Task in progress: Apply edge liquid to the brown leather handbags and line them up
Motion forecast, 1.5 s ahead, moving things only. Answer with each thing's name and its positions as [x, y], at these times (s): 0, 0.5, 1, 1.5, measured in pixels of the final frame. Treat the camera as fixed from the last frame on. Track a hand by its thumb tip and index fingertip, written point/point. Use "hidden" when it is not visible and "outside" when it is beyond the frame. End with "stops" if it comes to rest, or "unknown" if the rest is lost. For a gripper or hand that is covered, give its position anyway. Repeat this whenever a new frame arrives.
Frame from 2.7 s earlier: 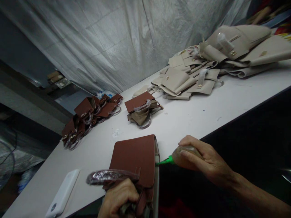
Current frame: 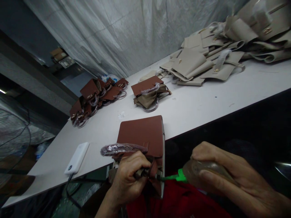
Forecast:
squeeze bottle with green nozzle: [202, 174] [201, 170] [207, 184] [206, 188]
right hand: [202, 170]/[195, 166] [204, 173]/[196, 168] [209, 183]/[200, 175] [209, 183]/[200, 176]

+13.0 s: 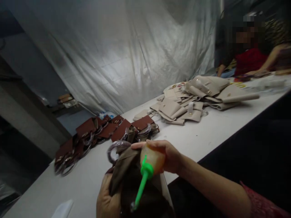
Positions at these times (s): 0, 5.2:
right hand: [147, 145]/[132, 150] [242, 124]/[212, 136]

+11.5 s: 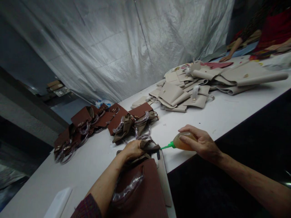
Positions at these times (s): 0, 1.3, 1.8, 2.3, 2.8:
squeeze bottle with green nozzle: [184, 141] [186, 152] [191, 161] [194, 168] [198, 176]
large brown leather handbag: [142, 188] [144, 193] [145, 199] [144, 201] [143, 202]
right hand: [181, 137]/[179, 134] [183, 146]/[180, 144] [188, 156]/[184, 152] [193, 165]/[188, 161] [200, 179]/[192, 170]

